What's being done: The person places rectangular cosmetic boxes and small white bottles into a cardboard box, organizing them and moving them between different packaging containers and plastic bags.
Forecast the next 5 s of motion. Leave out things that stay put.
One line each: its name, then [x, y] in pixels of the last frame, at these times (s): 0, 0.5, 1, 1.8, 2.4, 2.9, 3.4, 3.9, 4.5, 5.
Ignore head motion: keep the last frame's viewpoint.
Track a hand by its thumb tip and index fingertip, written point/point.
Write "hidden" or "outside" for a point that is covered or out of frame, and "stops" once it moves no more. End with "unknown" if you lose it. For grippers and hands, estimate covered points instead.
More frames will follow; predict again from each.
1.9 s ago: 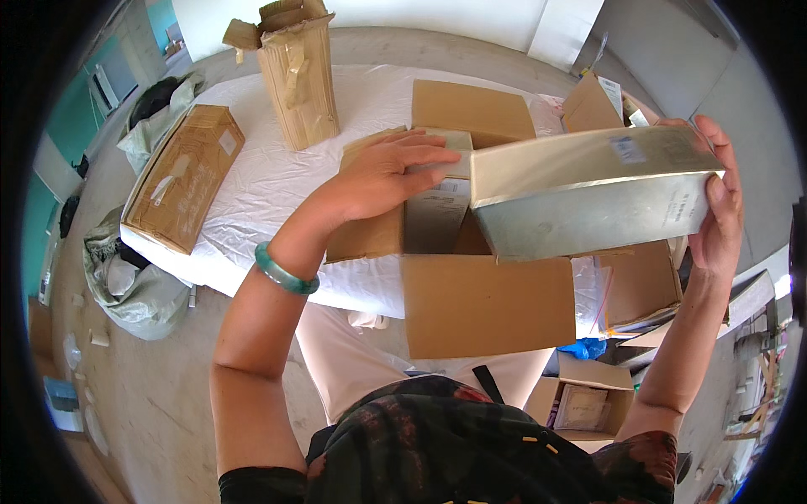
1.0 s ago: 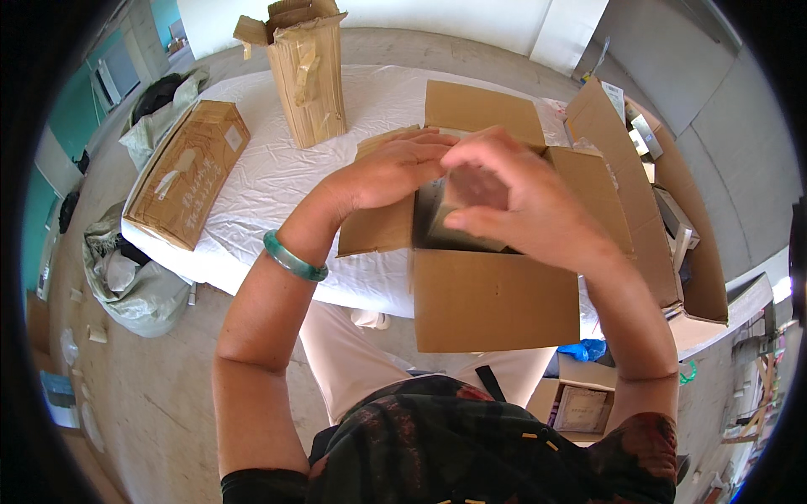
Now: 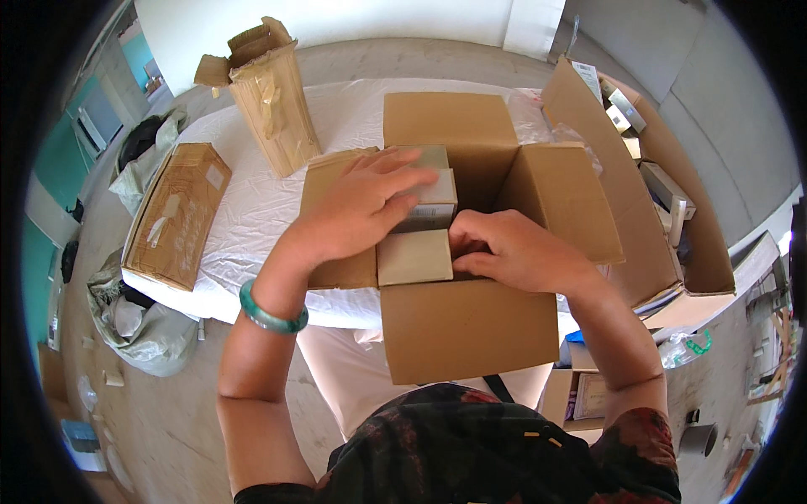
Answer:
gold cosmetic box: [415, 256] [430, 252] [423, 235] [415, 244] [420, 234] [431, 232] stops
gold cosmetic box: [632, 147] [632, 147] [632, 147] [622, 143] [654, 142] [629, 87] [540, 161] [477, 194] [476, 172] [468, 166]
left hand: [408, 197]/[426, 176] [436, 255]/[426, 191] [418, 233]/[420, 180] [433, 257]/[412, 195] [431, 244]/[418, 184] [439, 235]/[430, 177] [444, 235]/[433, 175] [442, 233]/[435, 176] [444, 233]/[435, 176] [443, 227]/[436, 169]
right hand: [458, 265]/[456, 246] [474, 251]/[478, 237] [671, 132]/[668, 131] [611, 160]/[616, 142] [672, 131]/[670, 124] [713, 126]/[697, 77] [601, 190]/[594, 154] [510, 195]/[451, 154] [503, 189]/[468, 142] [492, 181]/[481, 160]

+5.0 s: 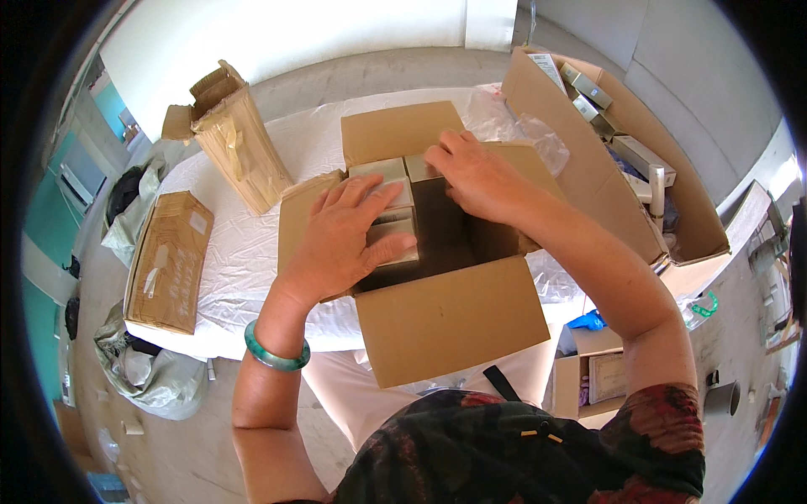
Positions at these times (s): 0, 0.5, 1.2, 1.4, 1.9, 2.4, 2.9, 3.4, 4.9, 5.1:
gold cosmetic box: [396, 247] [394, 274] stops
silver-white cosmetic box with QR code: [643, 159] [643, 159] [643, 159] [643, 159] [634, 154] [666, 125] [634, 90] [558, 203] [446, 203] [444, 204]
left hand: [406, 242]/[393, 186] [435, 228]/[432, 176] [428, 228]/[424, 184] [424, 229]/[414, 187] [426, 235]/[404, 194] [423, 228]/[417, 188] [425, 222]/[422, 179] [421, 218]/[423, 180] [414, 204]/[422, 169] [424, 209]/[424, 172]
right hand: [455, 187]/[439, 168] [459, 190]/[450, 162] [670, 144]/[674, 141] [663, 177]/[671, 178] [648, 169]/[665, 169] [685, 141]/[686, 139] [710, 136]/[700, 114] [657, 244]/[662, 209] [474, 211]/[447, 186] [468, 210]/[444, 183]

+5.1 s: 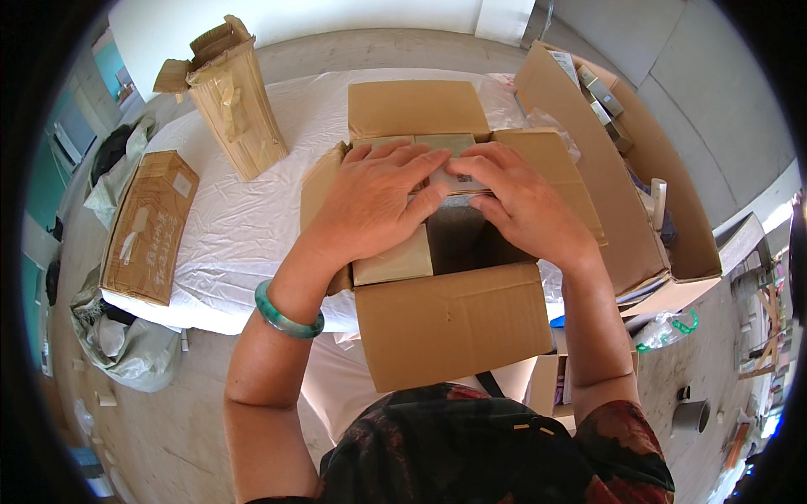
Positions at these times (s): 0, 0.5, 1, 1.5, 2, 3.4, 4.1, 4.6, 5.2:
silver-white cosmetic box with QR code: [458, 189] [465, 173] [470, 168] [466, 174] [463, 178] [474, 169] [461, 165] [461, 163] [457, 175]
silver-white cosmetic box with QR code: [564, 68] [564, 68] [564, 68] [564, 68] [564, 68] [608, 64] [580, 142] [466, 218] [461, 244]
left hand: [436, 191]/[439, 152] [438, 195]/[443, 153] [427, 196]/[437, 155] [430, 205]/[442, 158] [428, 218]/[438, 166] [436, 206]/[444, 159] [431, 178]/[439, 155] [430, 158]/[431, 151] [388, 134]/[391, 115]
right hand: [481, 198]/[461, 166] [496, 198]/[482, 160] [504, 206]/[492, 173] [672, 83]/[669, 57] [589, 111]/[594, 99] [643, 81]/[637, 87] [665, 82]/[633, 32] [472, 226]/[456, 191] [461, 230]/[449, 184]

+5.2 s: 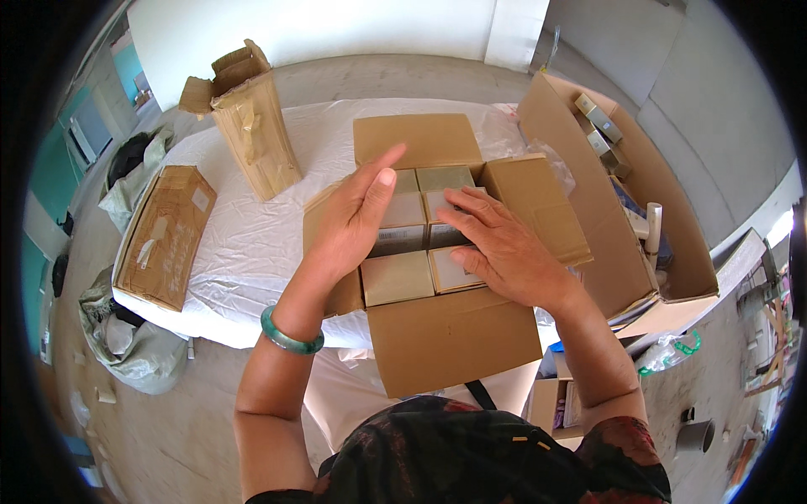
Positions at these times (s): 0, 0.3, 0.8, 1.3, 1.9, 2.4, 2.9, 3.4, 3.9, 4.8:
cardboard box with yellow tape: [436, 246] [436, 246] [430, 250] [442, 248] [443, 245] [439, 231] [439, 227] [442, 229] [432, 223] [424, 217]
left hand: [392, 170]/[396, 151] [269, 200]/[273, 178] [319, 293]/[312, 278] [349, 298]/[378, 241] [393, 323]/[394, 254] [402, 269]/[388, 240] [417, 275]/[428, 217] [432, 291]/[434, 230] [339, 188]/[394, 172] [354, 145]/[365, 139]
right hand: [457, 255]/[447, 213] [544, 224]/[545, 179] [536, 294]/[557, 249] [501, 297]/[530, 226] [506, 298]/[507, 248] [517, 239]/[523, 201] [497, 244]/[506, 200] [506, 252]/[472, 202] [487, 262]/[474, 217] [512, 230]/[551, 158]

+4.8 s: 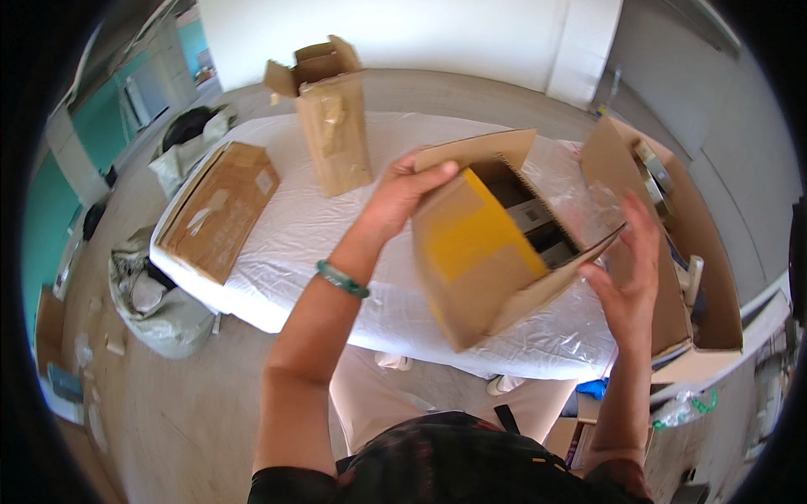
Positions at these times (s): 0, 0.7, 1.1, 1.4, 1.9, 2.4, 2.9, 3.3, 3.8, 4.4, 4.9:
cardboard box with yellow tape: [498, 239] [374, 222] [244, 222] [248, 220] [243, 216] [245, 215] [247, 204] stops
tall narrow worn cardboard box: [330, 123] [330, 123] [330, 123] [330, 123] [330, 123] [330, 123] [330, 123] [344, 120] [407, 140] [460, 152] [463, 162]
left hand: [447, 159]/[455, 155] [256, 200]/[268, 190] [172, 267]/[181, 252] [179, 255]/[188, 242] [191, 262]/[198, 245] [220, 263]/[226, 251] [303, 120]/[283, 85] [312, 100]/[312, 88] [496, 156]/[497, 150] [553, 203]/[562, 192] [608, 209]/[612, 198]
right hand: [582, 264]/[625, 204] [474, 239]/[479, 198] [405, 298]/[407, 251] [458, 297]/[458, 266] [462, 301]/[459, 285] [455, 302]/[451, 288] [449, 302]/[447, 289] [460, 301]/[456, 292] [461, 298]/[462, 280] [477, 281]/[509, 254] [510, 237]/[543, 202]

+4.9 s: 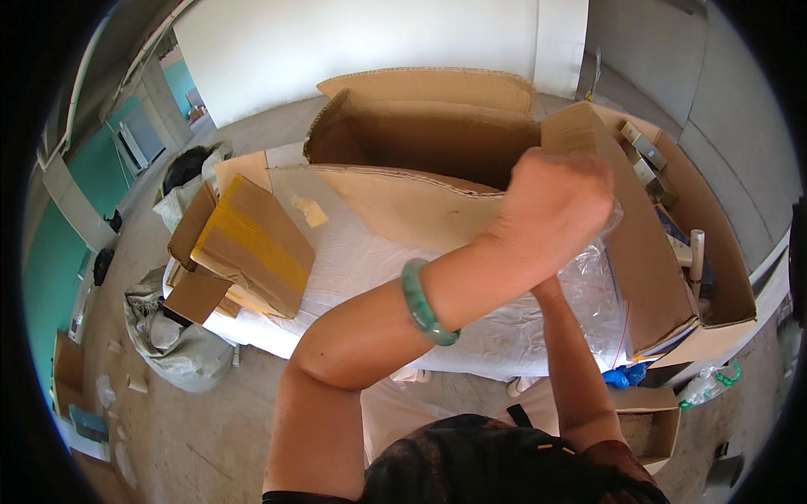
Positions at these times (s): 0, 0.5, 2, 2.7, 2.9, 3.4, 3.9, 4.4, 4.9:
tall narrow worn cardboard box: [435, 176] [449, 171] [444, 214] [435, 208] [486, 205] [418, 153] [414, 180] [420, 185] [420, 185]
left hand: [576, 200]/[577, 188] [401, 123]/[394, 87] [302, 185]/[306, 147] [260, 171]/[254, 146] [355, 255]/[331, 163] [338, 175]/[327, 145] [357, 192]/[352, 165] [354, 175]/[345, 131] [459, 321]/[465, 298]
right hand: [495, 241]/[522, 201] [514, 243]/[534, 207] [515, 244]/[527, 194] [727, 192]/[730, 177] [693, 207]/[695, 194] [672, 252]/[671, 238] [668, 276]/[664, 256] [669, 276]/[668, 263] [672, 271]/[667, 260]

